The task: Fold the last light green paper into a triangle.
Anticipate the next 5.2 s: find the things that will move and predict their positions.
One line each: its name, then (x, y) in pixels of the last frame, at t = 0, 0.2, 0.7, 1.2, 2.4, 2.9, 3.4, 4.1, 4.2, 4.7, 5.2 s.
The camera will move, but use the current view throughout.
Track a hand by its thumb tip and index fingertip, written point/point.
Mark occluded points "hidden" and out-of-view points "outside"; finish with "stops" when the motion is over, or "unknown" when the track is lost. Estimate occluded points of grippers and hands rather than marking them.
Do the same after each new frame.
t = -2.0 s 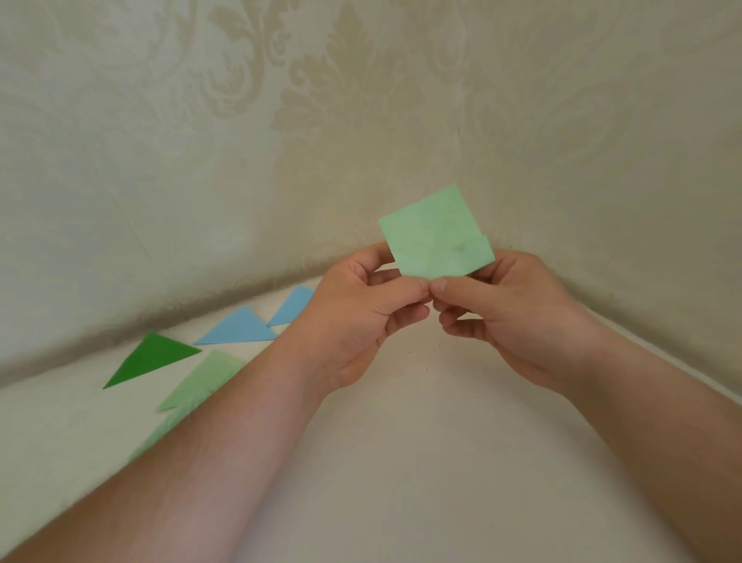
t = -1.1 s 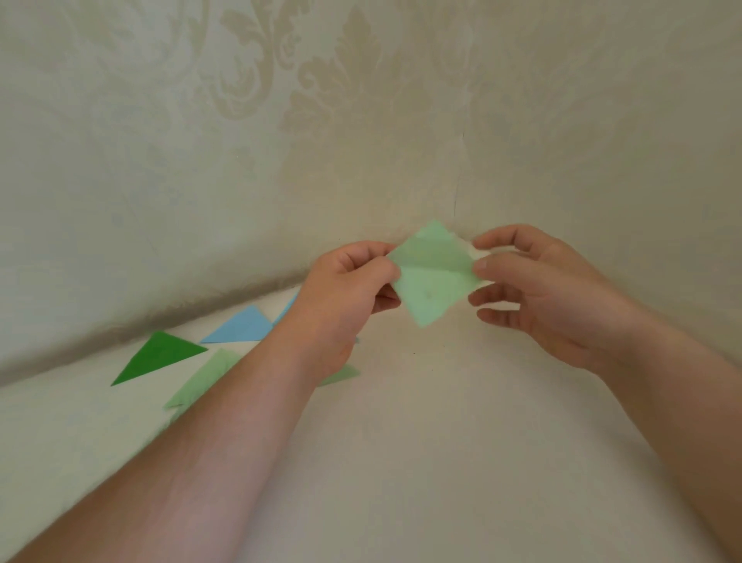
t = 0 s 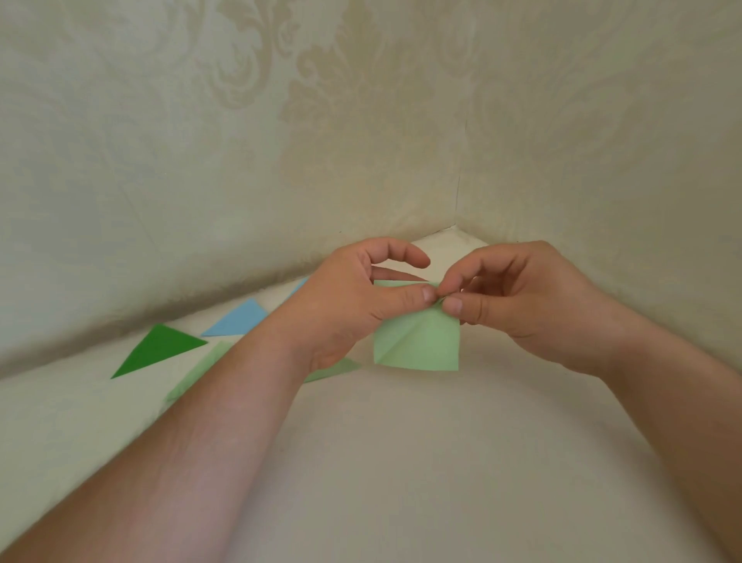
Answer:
light green paper: (417, 327) (413, 315) (423, 320) (418, 305) (432, 299) (430, 293) (443, 295) (461, 304) (461, 303) (458, 325) (449, 305)
left hand: (434, 297)/(427, 267) (429, 287)/(429, 269) (437, 300)/(437, 276) (429, 288)/(423, 251) (442, 275)/(443, 272) (428, 279)/(431, 263) (421, 285)/(426, 269) (433, 295)/(436, 289) (432, 296)/(434, 291) (446, 272)/(448, 271) (441, 269)/(450, 280)
right hand: (444, 293)/(440, 287) (449, 287)/(442, 285) (445, 287)/(448, 273) (469, 268)/(453, 271) (455, 279)/(469, 256) (466, 258)/(465, 267) (468, 258)/(479, 267) (466, 248)/(476, 266) (466, 245)/(467, 265) (446, 284)/(458, 298) (442, 276)/(463, 295)

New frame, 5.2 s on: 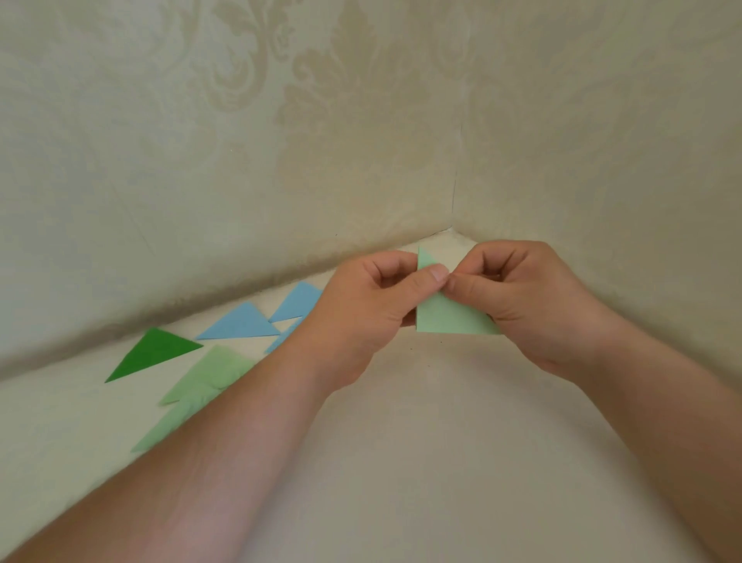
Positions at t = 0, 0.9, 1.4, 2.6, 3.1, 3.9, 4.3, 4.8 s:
light green paper: (444, 308) (428, 298) (411, 281) (456, 330) (476, 303) (462, 334) (436, 321) (388, 265)
left hand: (436, 272)/(446, 283) (417, 266)/(422, 280) (396, 252)/(405, 265) (451, 283)/(457, 305) (444, 293)/(443, 331) (438, 282)/(440, 291) (423, 265)/(423, 281) (356, 225)/(366, 236)
right hand: (438, 279)/(459, 297) (440, 278)/(468, 310) (449, 277)/(477, 308) (449, 263)/(461, 278) (476, 236)/(479, 254) (444, 292)/(449, 301) (455, 306)/(467, 311) (464, 299)/(475, 308)

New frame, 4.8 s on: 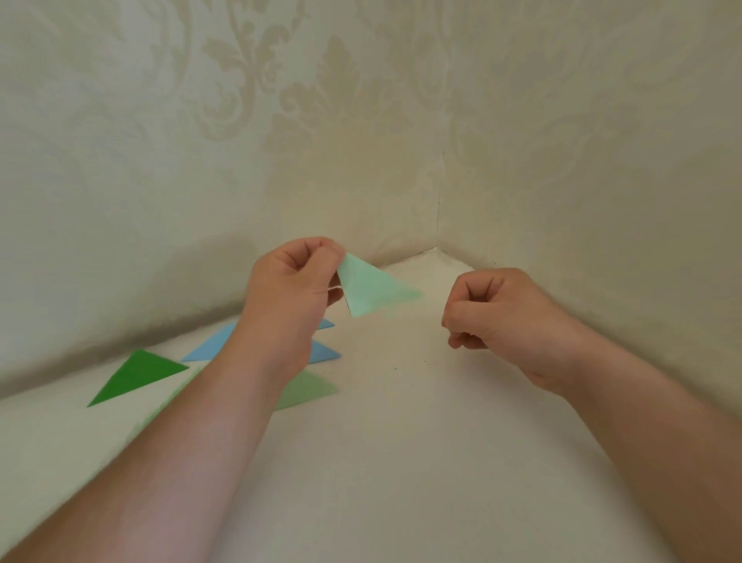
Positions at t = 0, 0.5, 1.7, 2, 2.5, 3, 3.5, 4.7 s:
light green paper: (371, 287) (448, 266) (387, 304) (414, 335) (428, 332) (370, 270) (434, 293) (450, 350)
left hand: (339, 248)/(349, 259) (451, 326)/(445, 321) (388, 271)/(379, 286) (417, 304)/(420, 310) (407, 284)/(424, 304) (357, 248)/(351, 267) (425, 319)/(422, 314) (405, 317)/(408, 325)
right hand: (445, 319)/(455, 328) (438, 273)/(418, 282) (448, 302)/(446, 308) (428, 312)/(425, 321) (442, 309)/(447, 322) (452, 298)/(455, 308) (442, 275)/(441, 282) (430, 315)/(423, 322)

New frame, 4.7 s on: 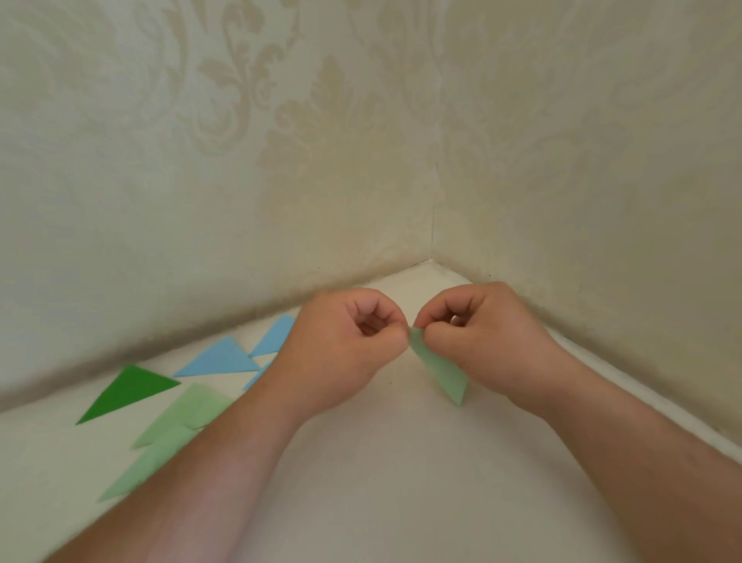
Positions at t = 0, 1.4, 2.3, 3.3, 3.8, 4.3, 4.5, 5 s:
light green paper: (445, 366) (443, 316) (437, 431) (440, 440) (437, 437) (436, 445) (432, 442) (468, 499)
left hand: (400, 332)/(403, 340) (401, 314)/(402, 329) (422, 494)/(435, 438) (414, 521)/(432, 443) (432, 492)/(456, 440) (359, 504)/(382, 477) (385, 523)/(383, 471) outside/(465, 528)
right hand: (425, 329)/(417, 337) (430, 303)/(430, 313) (474, 426)/(453, 404) (516, 490)/(492, 434) (481, 528)/(457, 446) (477, 525)/(461, 452) (472, 526)/(456, 447) (454, 457)/(447, 442)

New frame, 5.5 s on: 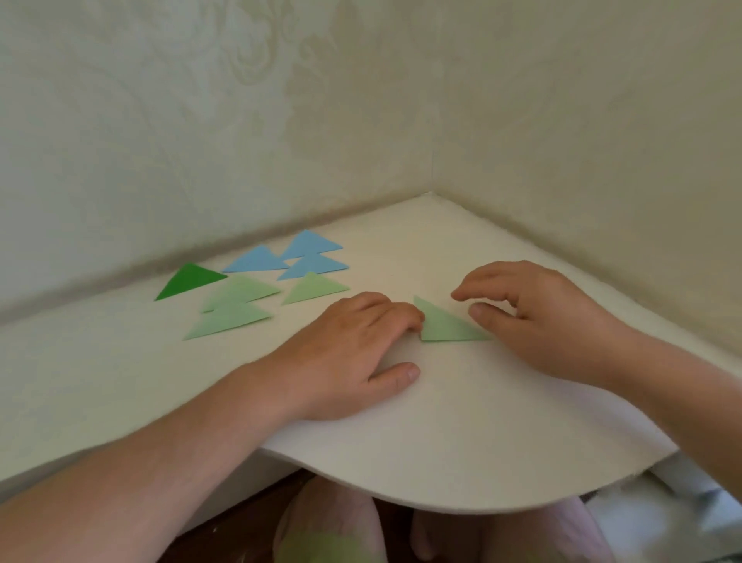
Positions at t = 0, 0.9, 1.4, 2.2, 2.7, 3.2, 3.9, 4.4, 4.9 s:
light green paper: (441, 325) (440, 326) (442, 327) (462, 322) (453, 326) (451, 317) (439, 285) (412, 352) (333, 320)
left hand: (416, 361)/(417, 327) (425, 383)/(432, 337) (427, 374)/(426, 345) (471, 357)/(456, 342) (407, 307)/(391, 322) (438, 331)/(430, 303) (428, 292)/(426, 287) (380, 385)/(390, 341) (328, 368)/(321, 320)
right hand: (473, 304)/(454, 301) (421, 397)/(429, 339) (471, 377)/(469, 332) (464, 376)/(455, 329) (460, 382)/(453, 331) (459, 330)/(456, 294) (456, 278)/(453, 278) (454, 399)/(438, 339) (328, 380)/(349, 334)

